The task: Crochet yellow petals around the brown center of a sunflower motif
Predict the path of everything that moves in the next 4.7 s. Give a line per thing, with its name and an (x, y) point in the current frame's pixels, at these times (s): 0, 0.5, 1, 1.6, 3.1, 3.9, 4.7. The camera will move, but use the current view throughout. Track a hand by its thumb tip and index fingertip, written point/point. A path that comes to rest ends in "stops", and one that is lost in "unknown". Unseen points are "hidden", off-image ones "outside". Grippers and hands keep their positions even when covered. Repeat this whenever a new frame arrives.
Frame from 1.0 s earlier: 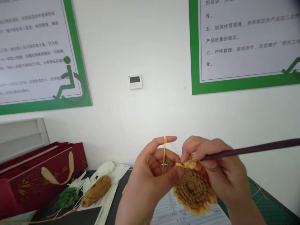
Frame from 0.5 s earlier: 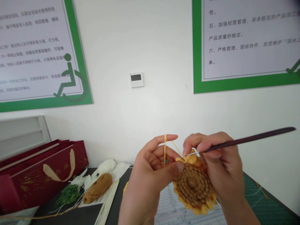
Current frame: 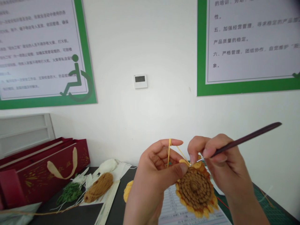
crocheted sunflower with brown center and yellow petals: (195, 187) (191, 183) (192, 173) (193, 152) (181, 177) (171, 166) (175, 171)
crochet hook with dark purple handle: (234, 143) (243, 175) (240, 182) (196, 161) (220, 153) (204, 148) (210, 147)
left hand: (197, 168)/(183, 144) (193, 163)/(180, 143) (199, 161)/(180, 136) (192, 154)/(172, 133) (192, 161)/(176, 135) (203, 164)/(173, 128) (212, 183)/(187, 137)
right hand: (218, 156)/(206, 158) (206, 174)/(198, 173) (200, 168)/(193, 168) (190, 161)/(189, 166) (197, 155)/(194, 154) (203, 147)/(194, 156) (210, 147)/(202, 158)

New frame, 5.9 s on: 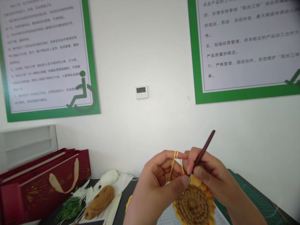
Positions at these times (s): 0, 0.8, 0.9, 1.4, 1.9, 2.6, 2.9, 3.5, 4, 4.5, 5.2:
crocheted sunflower with brown center and yellow petals: (194, 202) (202, 215) (204, 217) (201, 216) hidden hidden hidden hidden hidden hidden hidden
crochet hook with dark purple handle: (201, 156) (193, 168) (194, 170) (193, 171) outside hidden hidden hidden hidden hidden hidden
left hand: (195, 177)/(189, 159) (181, 184)/(186, 177) (178, 186)/(189, 182) (174, 180)/(194, 168) outside unknown
right hand: (195, 168)/(189, 175) (190, 185)/(189, 186) (192, 186)/(190, 186) (187, 186)/(186, 192) outside unknown

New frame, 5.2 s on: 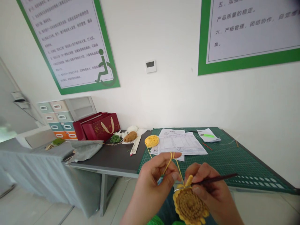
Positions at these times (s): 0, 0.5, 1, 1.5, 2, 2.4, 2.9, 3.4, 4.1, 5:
crocheted sunflower with brown center and yellow petals: (189, 204) (195, 198) (198, 196) (191, 193) (190, 197) (191, 193) (192, 194) (192, 196) (196, 198) (190, 198)
crochet hook with dark purple handle: (208, 181) (214, 178) (219, 180) (219, 188) (211, 181) (217, 185) (215, 185) (221, 185) (217, 181) (222, 192)
left hand: (180, 173)/(181, 157) (192, 185)/(185, 154) (188, 172)/(182, 151) (195, 186)/(184, 153) (194, 184)/(183, 156) (186, 172)/(174, 153) (183, 174)/(166, 146) (181, 177)/(190, 156) (192, 182)/(176, 149) (183, 172)/(174, 153)
right hand: (193, 187)/(195, 186) (199, 180)/(200, 180) (209, 181)/(209, 181) (199, 184)/(201, 184) (199, 182)/(199, 182) (198, 176)/(201, 179) (194, 178)/(197, 180) (192, 179)/(194, 181) (198, 175)/(199, 179) (196, 183)/(197, 184)

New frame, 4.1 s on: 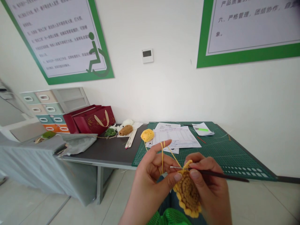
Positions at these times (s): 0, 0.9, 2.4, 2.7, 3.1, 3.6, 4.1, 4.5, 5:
crocheted sunflower with brown center and yellow petals: (188, 191) (182, 190) (207, 208) (201, 200) (189, 198) (192, 208) (192, 207) (190, 206) (194, 206)
crochet hook with dark purple handle: (210, 174) (214, 184) (240, 200) (226, 198) (229, 203) (236, 193) (238, 184) (240, 188) (235, 185)
left hand: (185, 175)/(171, 142) (177, 166)/(169, 146) unknown
right hand: (191, 168)/(193, 171) (189, 175)/(190, 177) outside/(228, 220) (216, 207)/(215, 204) (200, 184)/(204, 190) (208, 189)/(210, 188) (213, 185)/(217, 183) (214, 188)/(213, 183) (213, 188)/(215, 184)

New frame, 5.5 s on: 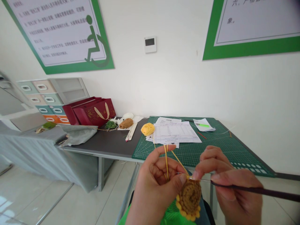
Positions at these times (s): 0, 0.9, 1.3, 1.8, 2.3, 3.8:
crocheted sunflower with brown center and yellow petals: (189, 198) (192, 194) (194, 199) (193, 196) (197, 200) (195, 202)
crochet hook with dark purple handle: (247, 189) (244, 205) (245, 202) (242, 209) (246, 193) (244, 200)
left hand: (193, 173)/(176, 148) (191, 171)/(176, 149) (192, 173)/(177, 149) (193, 173)/(175, 148) (197, 177)/(180, 149) (198, 182)/(182, 152)
right hand: (218, 187)/(215, 185) (215, 194)/(216, 192) (222, 195)/(222, 192) (215, 195)/(217, 198) (225, 195)/(220, 185) (220, 190)/(227, 197)

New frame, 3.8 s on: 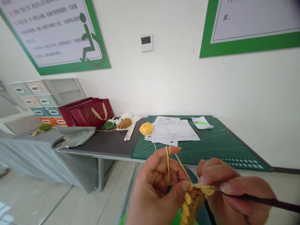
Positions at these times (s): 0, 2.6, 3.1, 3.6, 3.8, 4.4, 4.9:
crocheted sunflower with brown center and yellow petals: (193, 201) (196, 167) (188, 164) (191, 159) (191, 168) (190, 182) (190, 172)
crochet hook with dark purple handle: (241, 197) hidden (213, 160) (197, 179) (219, 191) (246, 182) (226, 172)
left hand: (196, 180)/(180, 151) (185, 167)/(165, 134) (188, 167)/(172, 137) (194, 173)/(181, 142) (195, 176)/(185, 145) (190, 184)/(190, 156) (194, 182)/(184, 150)

